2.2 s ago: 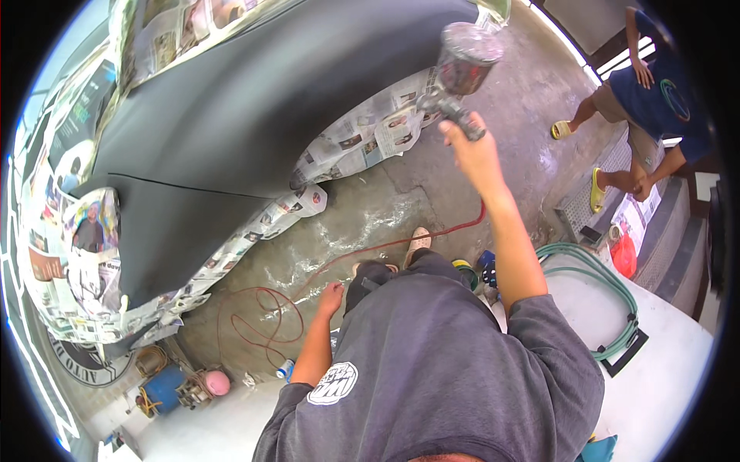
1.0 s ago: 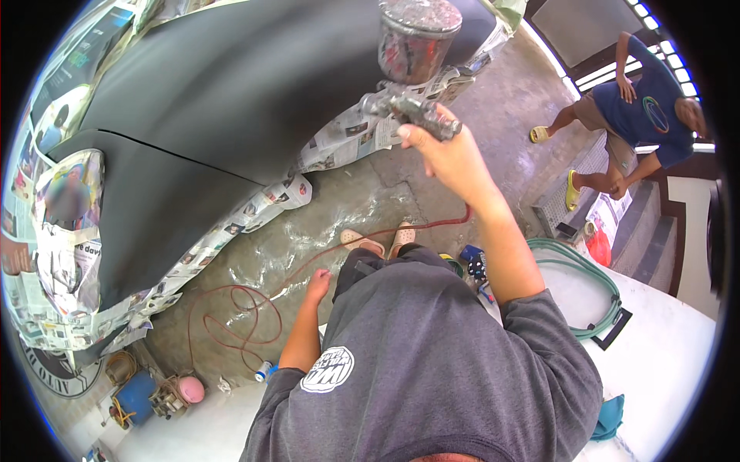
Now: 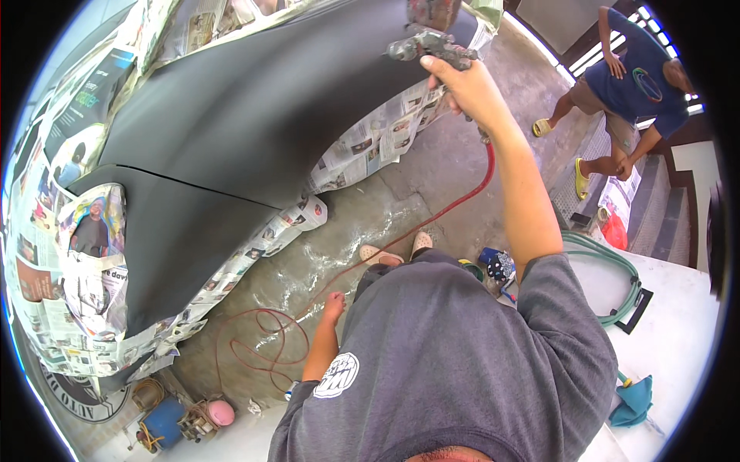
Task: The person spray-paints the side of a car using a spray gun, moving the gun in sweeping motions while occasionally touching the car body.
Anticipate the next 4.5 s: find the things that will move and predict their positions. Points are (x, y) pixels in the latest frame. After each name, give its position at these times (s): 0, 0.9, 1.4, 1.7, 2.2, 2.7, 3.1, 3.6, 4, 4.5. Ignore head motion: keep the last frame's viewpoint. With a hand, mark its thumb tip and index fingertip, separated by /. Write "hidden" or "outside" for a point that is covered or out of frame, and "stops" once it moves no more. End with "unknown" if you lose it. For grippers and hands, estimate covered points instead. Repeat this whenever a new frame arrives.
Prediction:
paint spray gun with metal cup: (431, 38) outside outside outside (345, 16) (337, 76) (403, 52) (487, 52) (340, 104) (215, 109)
round paint-stained cup lid: hidden hidden hidden hidden hidden hidden outside outside (335, 22) hidden
red air hose: (393, 243) (412, 217) (412, 225) (399, 233) (361, 243) (331, 284) (365, 261) (388, 268) (335, 284) (273, 303)
left hand: (344, 293)/(344, 293) (345, 290)/(345, 291) (346, 296)/(347, 296) (346, 303)/(347, 303) (348, 302)/(348, 301) (352, 301)/(353, 300) (361, 306)/(362, 308) (359, 309)/(359, 310) (341, 298)/(347, 305) (324, 295)/(326, 298)
right hand: (425, 61)/(433, 74) (448, 12)/(455, 27) outside outside/(401, 3) (336, 37)/(352, 39) (334, 111)/(352, 112) (394, 83)/(406, 90) (456, 71)/(464, 79) (339, 138)/(348, 134) (215, 149)/(241, 140)

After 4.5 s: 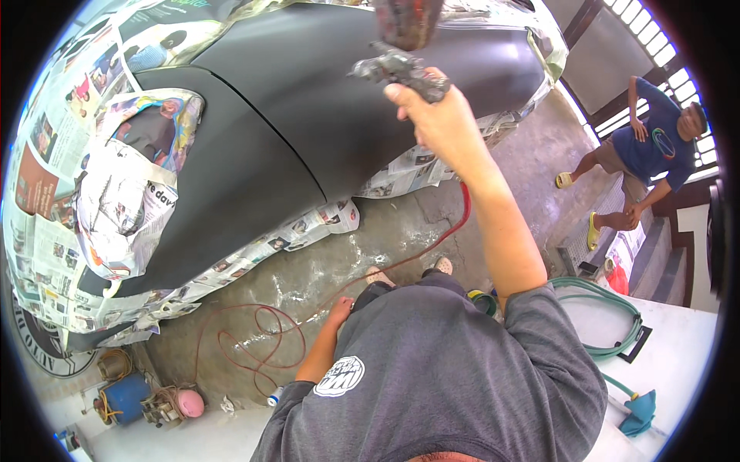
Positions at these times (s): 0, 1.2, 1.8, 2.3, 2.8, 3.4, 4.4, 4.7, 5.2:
paint spray gun with metal cup: (402, 58) (325, 8) (262, 6) outside (247, 25) outside (217, 77) (241, 118) (365, 83)
red air hose: (387, 268) (322, 273) (340, 269) (356, 264) (325, 296) (356, 292) (274, 303) (286, 310) (310, 308)
left hand: (353, 298)/(352, 302) (330, 301)/(330, 307) (333, 299)/(332, 307) (333, 297)/(331, 303) (334, 300)/(332, 307) (332, 294)/(329, 300) (338, 304)/(337, 310) (337, 310)/(337, 316) (343, 307)/(342, 313)
right hand: (392, 90)/(404, 97) (311, 34)/(332, 44) outside/(247, 7) outside (226, 4)/(255, 20) (360, 8)/(385, 21) (209, 122)/(255, 90) (241, 162)/(279, 131) (344, 139)/(370, 132)

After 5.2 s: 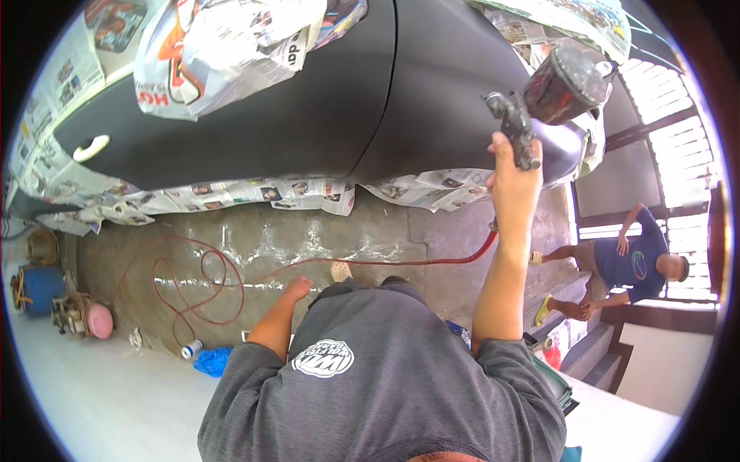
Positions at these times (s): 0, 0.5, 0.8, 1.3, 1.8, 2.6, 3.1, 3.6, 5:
paint spray gun with metal cup: (532, 112) (433, 229) (423, 281) (412, 308) (407, 299) (312, 232) (262, 230) (200, 234) (102, 257)
round paint-stained cup lid: (582, 72) (448, 203) (412, 265) (392, 305) (390, 293) (305, 207) (253, 206) (191, 213) (98, 248)
red air hose: (358, 262) (338, 277) (341, 282) (337, 292) (295, 305) (205, 312) (175, 319) (156, 312) (93, 271)
left hand: (314, 282)/(309, 288) (332, 309)/(332, 314) (336, 331)/(333, 338) (341, 347)/(342, 349) (340, 353)/(341, 356) (273, 364)/(276, 364) (248, 361)/(251, 362) (173, 358)/(179, 358) (109, 339)/(112, 339)
right hand: (495, 135)/(503, 142) (433, 264)/(434, 239) (435, 304)/(430, 284) (436, 318)/(423, 305) (428, 308)/(413, 300) (313, 257)/(315, 246) (260, 251)/(267, 243) (200, 254)/(208, 251) (105, 271)/(109, 264)

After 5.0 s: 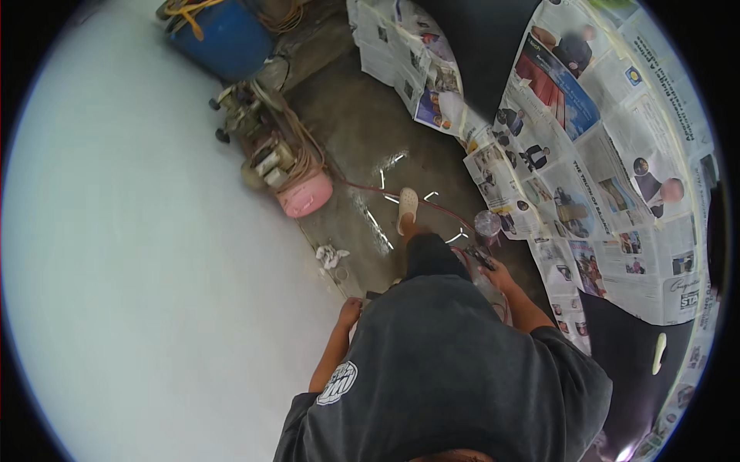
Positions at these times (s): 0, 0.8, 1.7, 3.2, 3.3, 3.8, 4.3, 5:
paint spray gun with metal cup: (484, 243) (423, 140) (341, 143) (317, 147) (312, 149) (324, 148) (310, 145) (312, 116)
round paint-stained cup lid: (488, 223) (426, 108) (340, 110) (302, 125) (298, 127) (277, 66) (286, 116) (311, 94)
red air hose: (428, 204) (494, 184) (438, 204) (363, 204) (357, 205) (362, 187) (351, 219) (403, 167)
left hand: (360, 300)/(361, 299) (417, 124)/(438, 104) (322, 124)/(350, 114) (343, 164)/(342, 126) (339, 166)/(339, 128) (329, 161)/(326, 118) (323, 148)/(326, 117) (314, 117)/(309, 85)
right hand: (480, 270)/(484, 261) (415, 166)/(418, 153) (341, 174)/(348, 156) (290, 145)/(297, 116) (288, 148)/(291, 120) (262, 92)/(268, 59) (272, 133)/(276, 114) (316, 156)/(329, 125)

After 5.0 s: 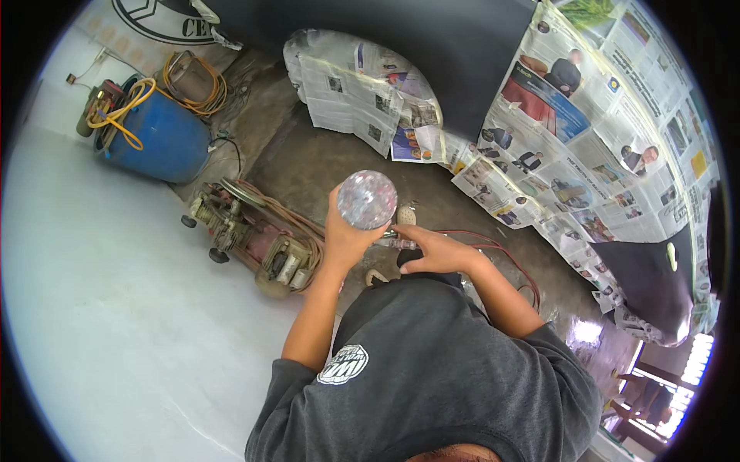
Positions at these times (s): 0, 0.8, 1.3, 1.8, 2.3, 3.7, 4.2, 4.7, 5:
paint spray gun with metal cup: (377, 222) (479, 96) (483, 91) (441, 95) (420, 89) (429, 100) (411, 80) (445, 114) (440, 104)
round paint-stained cup lid: (368, 199) (520, 88) (528, 96) (476, 99) (455, 97) (468, 105) (453, 80) (485, 121) (482, 109)
red air hose: (497, 246) (502, 153) (492, 127) (457, 129) (410, 138) (420, 139) (424, 112) (456, 145) (456, 131)
left hand: (387, 225)/(357, 187) (440, 130)/(441, 129) (430, 115)/(430, 121) (381, 115)/(380, 125) (362, 111)/(364, 120) (373, 127)/(375, 135) (350, 114)/(357, 123) (320, 90)/(323, 92) (302, 102)/(302, 105)
right hand: (403, 263)/(393, 224) (454, 116)/(452, 111) (456, 91)/(456, 96) (422, 88)/(416, 97) (399, 82)/(399, 89) (407, 94)/(407, 104) (388, 81)/(389, 88) (424, 107)/(424, 115) (420, 98)/(416, 109)

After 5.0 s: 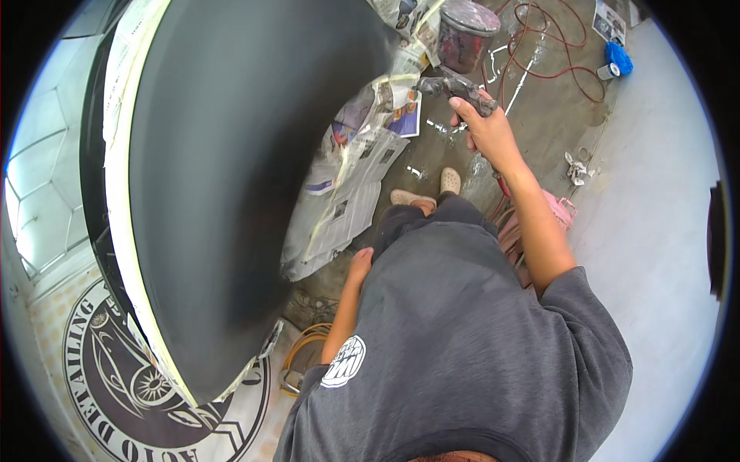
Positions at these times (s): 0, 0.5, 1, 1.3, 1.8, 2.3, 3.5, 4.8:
paint spray gun with metal cup: (458, 73) (438, 78) (465, 48) (428, 80) (357, 242) (383, 228) (380, 240) (421, 143)
round paint-stained cup lid: (471, 16) (444, 12) outside (451, 14) (359, 178) (429, 209) hidden (461, 115)
red air hose: (515, 62) (519, 61) (519, 67) (501, 95) (420, 222) (445, 263) (426, 277) (472, 187)
left hand: (371, 247)/(371, 246) (369, 248)/(371, 248) (362, 252)/(361, 258) (354, 253)/(356, 256) (336, 284)/(337, 284) (151, 374)/(142, 344) (113, 296)/(112, 263) (117, 319)/(110, 284)
right hand: (456, 101)/(458, 107) (443, 110)/(442, 109) (453, 71)/(455, 83) (423, 112)/(430, 116) (361, 282)/(374, 267) (363, 257)/(379, 238) (368, 265)/(378, 254) (405, 161)/(405, 159)

